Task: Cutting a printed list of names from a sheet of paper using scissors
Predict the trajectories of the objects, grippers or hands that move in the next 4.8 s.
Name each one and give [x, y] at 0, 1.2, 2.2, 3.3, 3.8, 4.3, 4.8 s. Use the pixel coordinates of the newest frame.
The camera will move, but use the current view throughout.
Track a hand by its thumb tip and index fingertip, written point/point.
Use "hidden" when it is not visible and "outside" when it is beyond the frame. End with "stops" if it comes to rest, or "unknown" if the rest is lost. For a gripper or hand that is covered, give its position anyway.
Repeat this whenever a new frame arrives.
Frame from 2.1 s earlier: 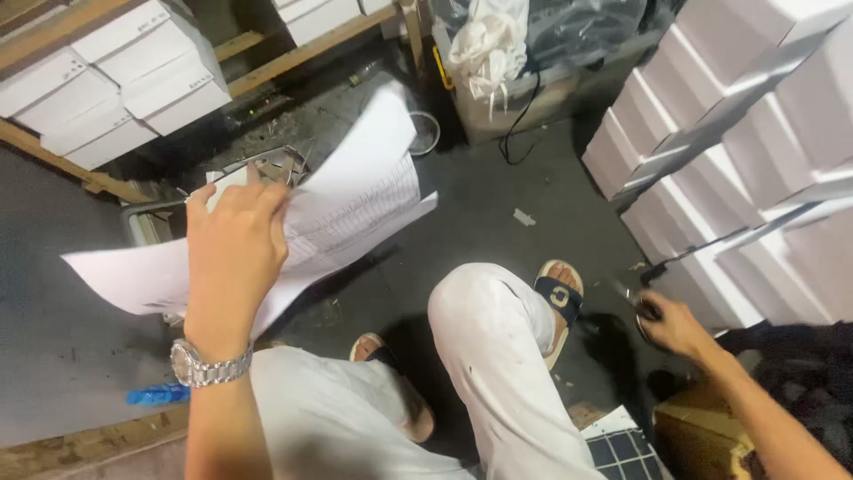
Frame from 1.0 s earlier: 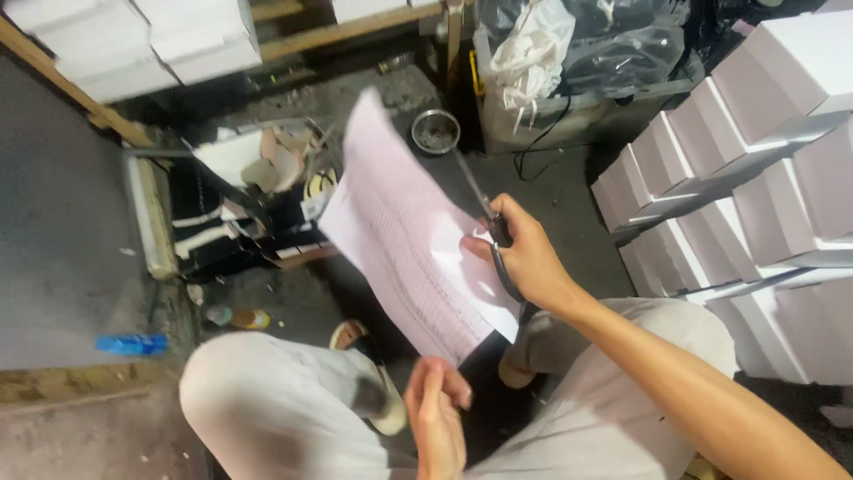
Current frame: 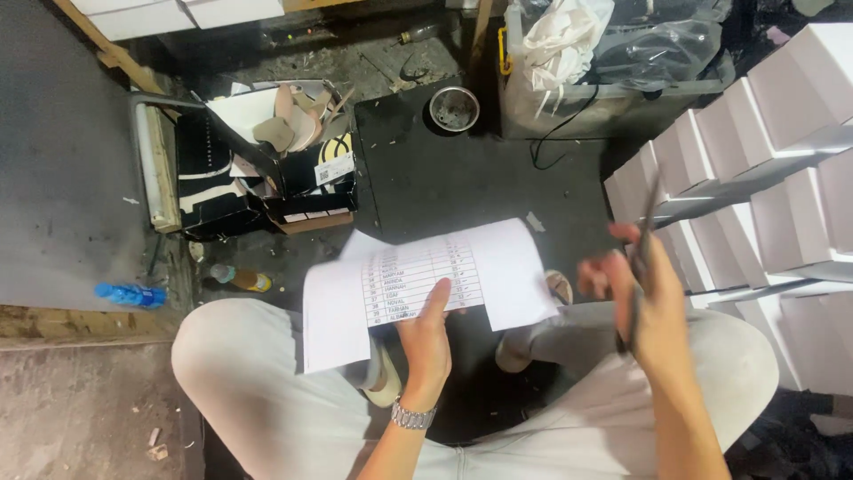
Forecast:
white paper sheet with printed name list: [424, 277] [405, 285] [412, 292] [426, 297] stops
black-handled scissors: [640, 260] [468, 364] [472, 360] [480, 355] stops
left hand: [450, 278]/[426, 265] [423, 289]/[392, 271] [429, 295]/[397, 278] [445, 304]/[451, 312] [442, 302]/[447, 313] [441, 303]/[442, 305] [444, 301]/[448, 313]
right hand: [612, 253]/[613, 227] [454, 362]/[454, 385] [458, 354]/[461, 380] [468, 351]/[454, 344] [466, 353]/[475, 380] [465, 352]/[480, 381] [466, 353]/[485, 382]

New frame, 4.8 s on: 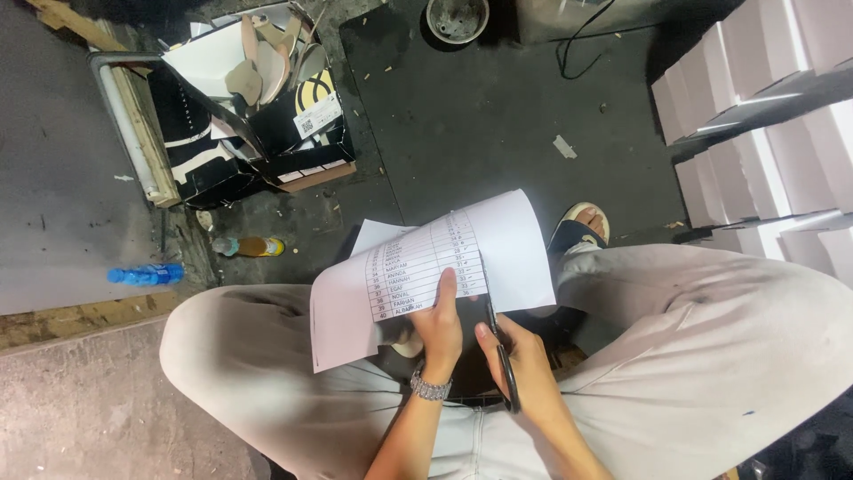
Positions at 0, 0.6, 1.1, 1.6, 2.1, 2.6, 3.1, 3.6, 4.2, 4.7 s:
white paper sheet with printed name list: [426, 267] [431, 270] [426, 259] [414, 254] [421, 261] [420, 262] [429, 264] [433, 263] stops
black-handled scissors: [496, 328] [499, 329] [499, 346] [512, 326] [505, 324] [505, 327] [509, 326] [509, 325] stops
left hand: [450, 270]/[456, 283] [455, 276]/[456, 276] [449, 269]/[445, 261] [437, 263]/[429, 249] [447, 273]/[438, 263] [447, 275]/[421, 251] [458, 281]/[444, 259] [461, 278]/[472, 297] [464, 283]/[444, 256] [469, 287]/[450, 260]
right hand: [479, 325]/[502, 355] [482, 321]/[504, 358] [480, 348]/[490, 373] [494, 325]/[504, 352] [488, 325]/[496, 348] [488, 327]/[500, 353] [489, 324]/[495, 340] [489, 324]/[492, 337] [492, 319]/[488, 331] [496, 316]/[488, 326]

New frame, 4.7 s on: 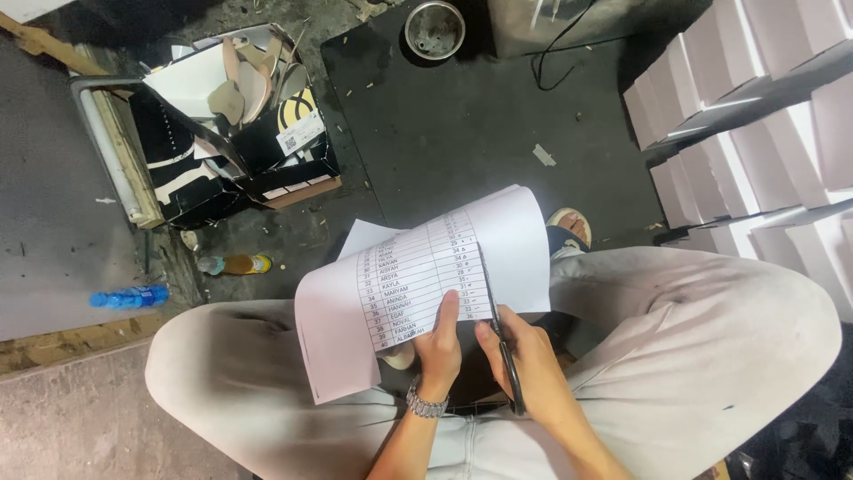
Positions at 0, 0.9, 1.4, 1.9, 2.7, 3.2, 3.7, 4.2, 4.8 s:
white paper sheet with printed name list: [421, 276] [426, 276] [430, 275] [432, 275] [439, 271] [439, 271] [443, 269] stops
black-handled scissors: [497, 327] [500, 326] [505, 324] [506, 323] [508, 321] [509, 322] stops
left hand: [452, 295]/[433, 269] [456, 296]/[439, 272] [459, 300]/[441, 272] [461, 300]/[444, 270] [467, 305]/[444, 274] [466, 306]/[445, 275] [470, 307]/[450, 277] stops
right hand: [478, 322]/[472, 332] [483, 321]/[476, 335] [485, 320]/[480, 329] [486, 319]/[487, 337] [490, 318]/[500, 342] [490, 318]/[503, 342] [493, 312]/[501, 337] stops

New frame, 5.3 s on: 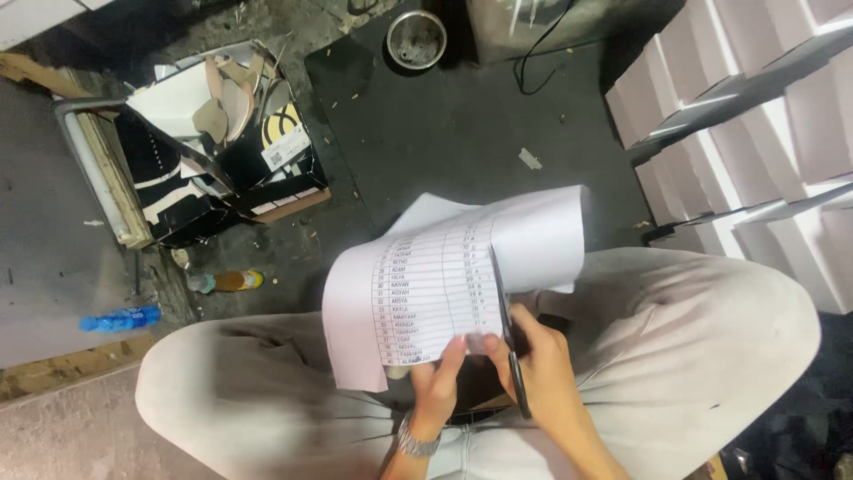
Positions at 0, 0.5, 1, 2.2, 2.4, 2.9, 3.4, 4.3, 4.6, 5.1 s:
white paper sheet with printed name list: [440, 273] [501, 251] [475, 297] [424, 288] [423, 288] [421, 286] [420, 281] [414, 278] [414, 273] [410, 268]
black-handled scissors: [508, 333] [599, 425] [626, 452] [559, 418] [558, 412] [556, 400] [552, 392] [547, 382] [546, 376] [543, 370]
left hand: [460, 339]/[443, 303] [321, 349]/[397, 284] [386, 401]/[370, 338] [509, 361]/[490, 312] stops
right hand: [485, 332]/[496, 339] [574, 460]/[585, 418] [603, 470]/[561, 413] [538, 421]/[539, 421] [542, 420]/[539, 417] [537, 405]/[533, 406] [532, 394]/[517, 379] [530, 385]/[519, 381] [528, 379]/[521, 378] [524, 373]/[521, 377]

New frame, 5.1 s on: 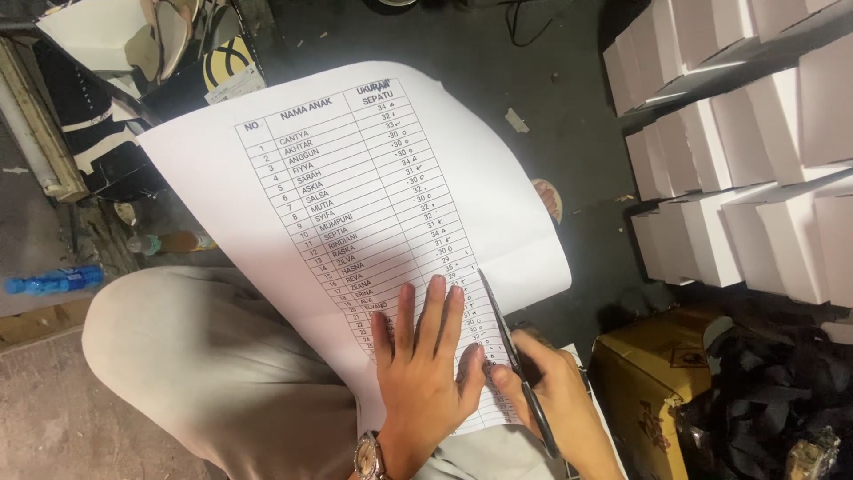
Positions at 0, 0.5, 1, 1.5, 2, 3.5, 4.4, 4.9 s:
black-handled scissors: [512, 357] [512, 353] [510, 346] [508, 340] [504, 332] [497, 312] [489, 294] [485, 287]
right hand: [491, 362]/[489, 362] [488, 358]/[495, 367] [484, 350]/[497, 365] [479, 342]/[492, 358] [478, 334]/[494, 348] [469, 311]/[482, 329] [461, 293]/[489, 319] [456, 288]/[481, 312]

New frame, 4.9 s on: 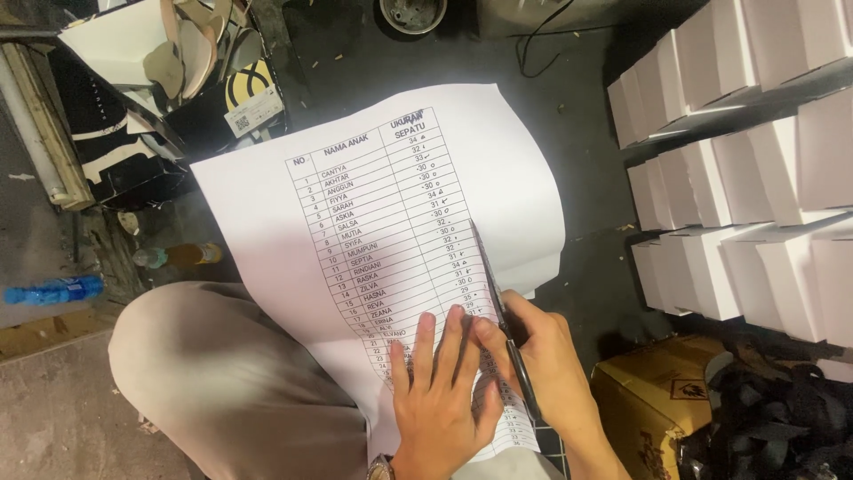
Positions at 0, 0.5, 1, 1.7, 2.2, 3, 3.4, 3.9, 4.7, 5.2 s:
black-handled scissors: [503, 317] [500, 311] [499, 300] [497, 286] [495, 279] [490, 256] [487, 245] [484, 242] [478, 227] [476, 223]
right hand: [474, 318]/[498, 342] [472, 311]/[490, 335] [468, 297]/[490, 329] [469, 283]/[491, 312] [466, 275]/[501, 306] [463, 255]/[500, 285] [458, 244]/[494, 278] [457, 241]/[484, 273] [450, 226]/[495, 258] [448, 222]/[491, 255]

